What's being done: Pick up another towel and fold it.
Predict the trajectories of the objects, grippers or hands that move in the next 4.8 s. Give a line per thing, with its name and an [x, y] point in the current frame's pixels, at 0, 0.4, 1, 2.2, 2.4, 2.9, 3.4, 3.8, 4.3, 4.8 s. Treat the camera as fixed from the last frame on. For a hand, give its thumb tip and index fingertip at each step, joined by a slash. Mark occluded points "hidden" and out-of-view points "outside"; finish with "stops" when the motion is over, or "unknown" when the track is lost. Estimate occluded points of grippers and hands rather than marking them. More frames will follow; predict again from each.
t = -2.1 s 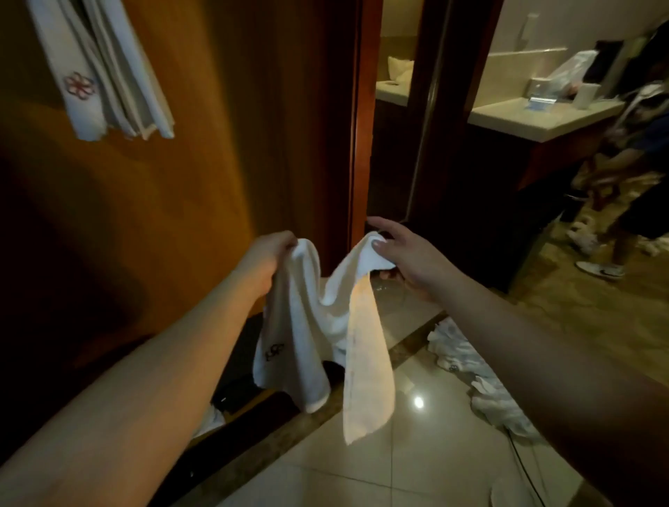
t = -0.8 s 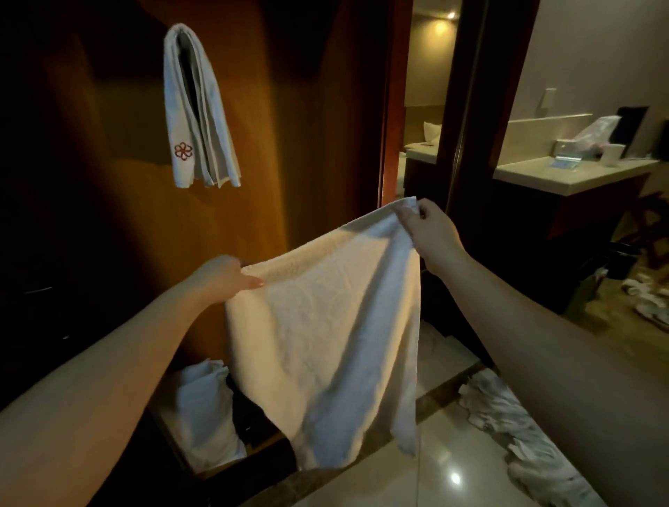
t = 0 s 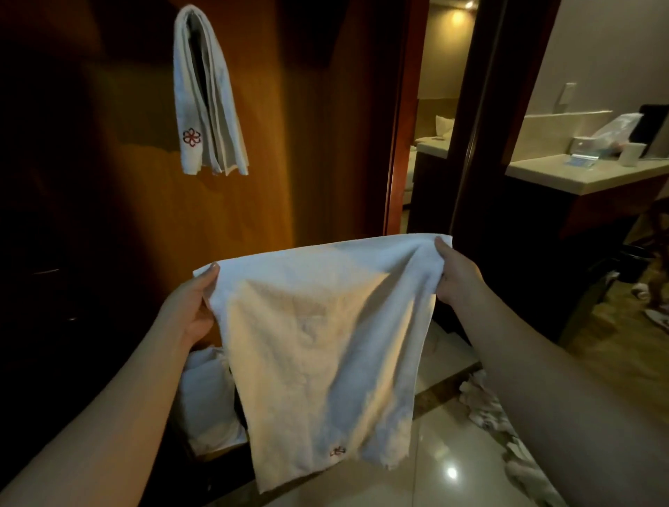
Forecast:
white towel with dark red flower: [326, 350] [315, 393] [308, 447] [347, 426] [369, 412] [375, 368] [366, 364] [375, 370] [373, 359] [369, 349]
left hand: [224, 268]/[228, 271] [263, 309]/[264, 311] [300, 345]/[320, 341] [302, 386]/[299, 388] [300, 394]/[303, 396] [312, 343]/[310, 346] [304, 285]/[309, 275] [300, 278]/[308, 264] [306, 286]/[305, 285] [296, 242]/[301, 257]
right hand: [428, 240]/[424, 255] [374, 303]/[367, 307] [313, 348]/[298, 351] [371, 313]/[370, 334] [391, 299]/[388, 320] [418, 273]/[408, 290] [445, 262]/[426, 270] [429, 266]/[424, 258] [441, 258]/[432, 258] [436, 239]/[431, 234]

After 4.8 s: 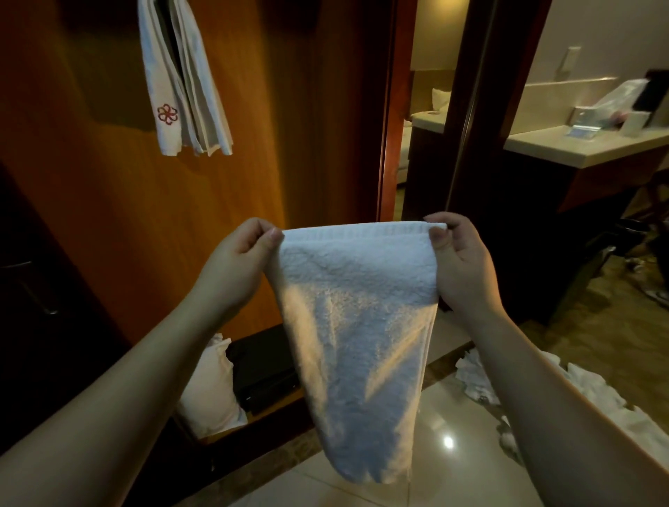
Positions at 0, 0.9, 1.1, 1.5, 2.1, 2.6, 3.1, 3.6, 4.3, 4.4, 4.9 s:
white towel with dark red flower: [359, 340] [325, 336] [323, 328] [335, 349] [291, 340] [313, 364] [304, 384] [301, 386] [338, 371] [339, 368] [340, 365]
left hand: [278, 228]/[283, 244] [251, 220]/[248, 224] [240, 213]/[241, 216] [251, 258]/[247, 255] [234, 234]/[238, 233] [245, 300]/[248, 299] [288, 316]/[294, 309] [286, 303]/[320, 299] [298, 294]/[298, 272] [297, 293]/[291, 262] [306, 300]/[312, 279]
right hand: [430, 220]/[424, 215] [419, 201]/[400, 205] [413, 196]/[397, 198] [393, 214]/[381, 209] [364, 243]/[366, 251] [362, 290]/[358, 297] [319, 307]/[304, 297] [298, 337]/[305, 277] [345, 252]/[336, 260] [352, 248]/[341, 257] [362, 237]/[349, 248]

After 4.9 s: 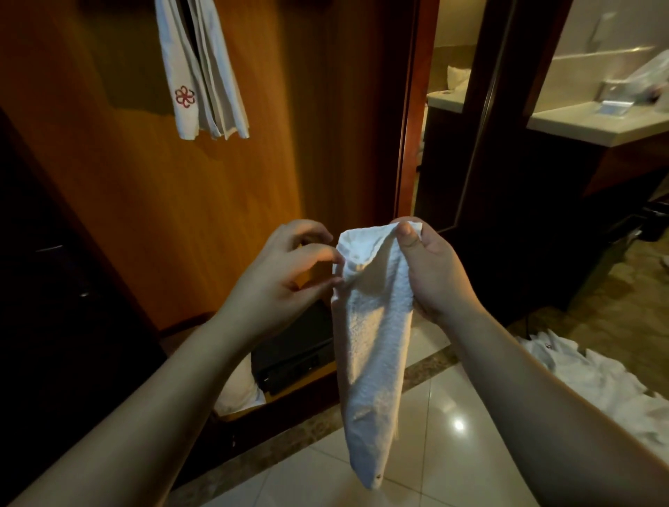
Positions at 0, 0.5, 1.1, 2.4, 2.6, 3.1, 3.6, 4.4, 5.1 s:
white towel with dark red flower: [372, 345] [379, 349] [345, 312] [341, 270] [332, 276] [329, 288] [358, 297] [355, 168] [345, 92]
left hand: [337, 281]/[342, 259] [341, 285]/[329, 269] [314, 185]/[309, 149] [295, 120]/[297, 125] [290, 123]/[281, 130] [282, 117]/[264, 129] [284, 154]/[291, 181] [378, 241]/[334, 174] [314, 249]/[305, 228]
right hand: [395, 216]/[378, 228] [387, 209]/[372, 222] [387, 158]/[365, 184] [350, 288]/[345, 274] [347, 311]/[346, 297] [353, 350]/[332, 342] [370, 266]/[341, 279] [374, 148]/[357, 155] [304, 99]/[320, 120]

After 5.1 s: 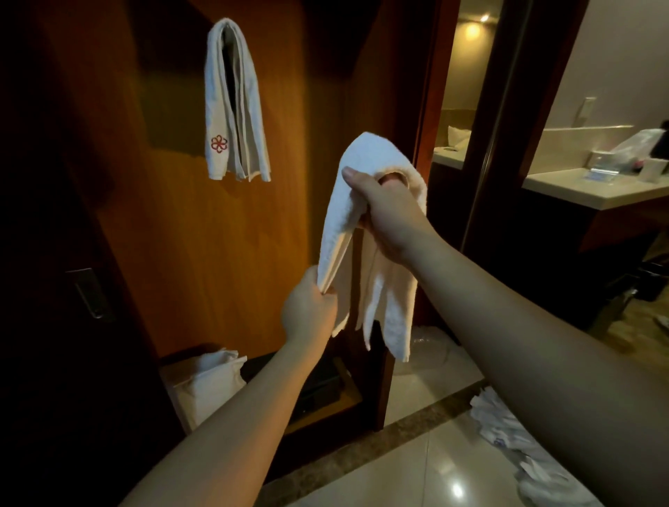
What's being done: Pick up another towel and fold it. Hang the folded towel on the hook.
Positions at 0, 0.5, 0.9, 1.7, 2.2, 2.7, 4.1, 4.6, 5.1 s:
white towel with dark red flower: [368, 157] [387, 144] [349, 124] [234, 74] outside [213, 7] [191, 77] [186, 88] hidden
left hand: [328, 287]/[321, 268] [345, 328]/[316, 371] [309, 191]/[332, 199] [188, 76]/[215, 90] outside outside/[188, 15] [174, 104]/[200, 127] [230, 189]/[234, 191] [349, 297]/[350, 291]
right hand: [339, 164]/[345, 178] [356, 147]/[362, 160] [317, 113]/[326, 146] [290, 68]/[286, 92] outside outside/[246, 14] [254, 89]/[251, 111] [286, 172]/[286, 189] [384, 313]/[387, 310]

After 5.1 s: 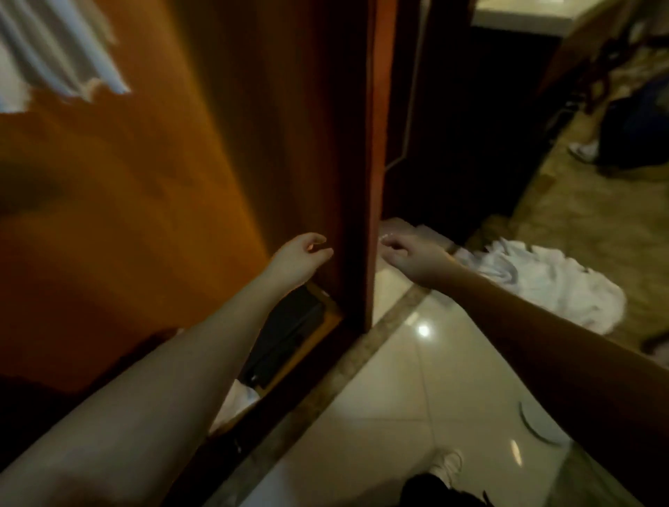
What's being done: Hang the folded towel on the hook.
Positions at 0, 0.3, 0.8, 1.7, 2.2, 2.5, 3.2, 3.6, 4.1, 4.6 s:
white towel with small dark logo: hidden hidden hidden [529, 280] [520, 299] [515, 301] [538, 250] [568, 189] [563, 156] [544, 160]
left hand: [332, 247]/[326, 235] [441, 261]/[432, 256] [507, 272]/[499, 270] [501, 278]/[496, 282] [492, 308]/[486, 309] [495, 312]/[497, 311] [513, 259]/[514, 255] [531, 188]/[534, 186] [527, 112]/[532, 112] [495, 60]/[501, 63]
right hand: [381, 252]/[380, 242] [483, 287]/[479, 284] [547, 309]/[543, 312] [530, 299]/[530, 304] [500, 309]/[504, 307] [500, 313]/[502, 314] [568, 253]/[566, 259] [611, 179]/[607, 188] [654, 115]/[645, 123] outside

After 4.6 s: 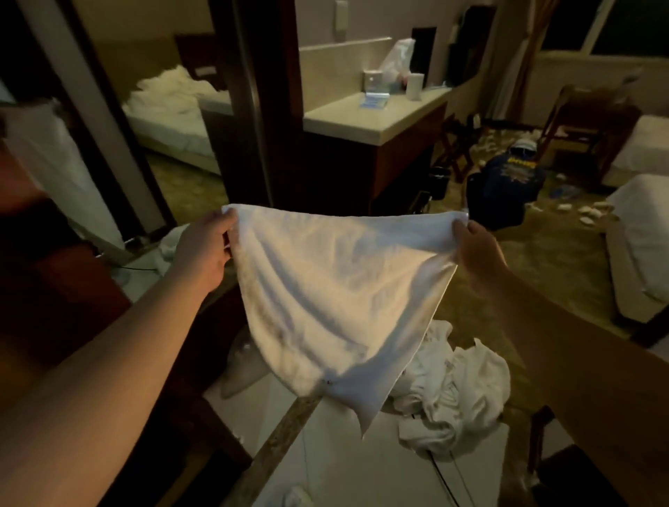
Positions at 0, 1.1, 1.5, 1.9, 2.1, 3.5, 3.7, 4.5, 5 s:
white towel with small dark logo: [340, 298] outside hidden hidden hidden hidden hidden hidden hidden
right hand: [454, 221]/[447, 229] outside outside unknown

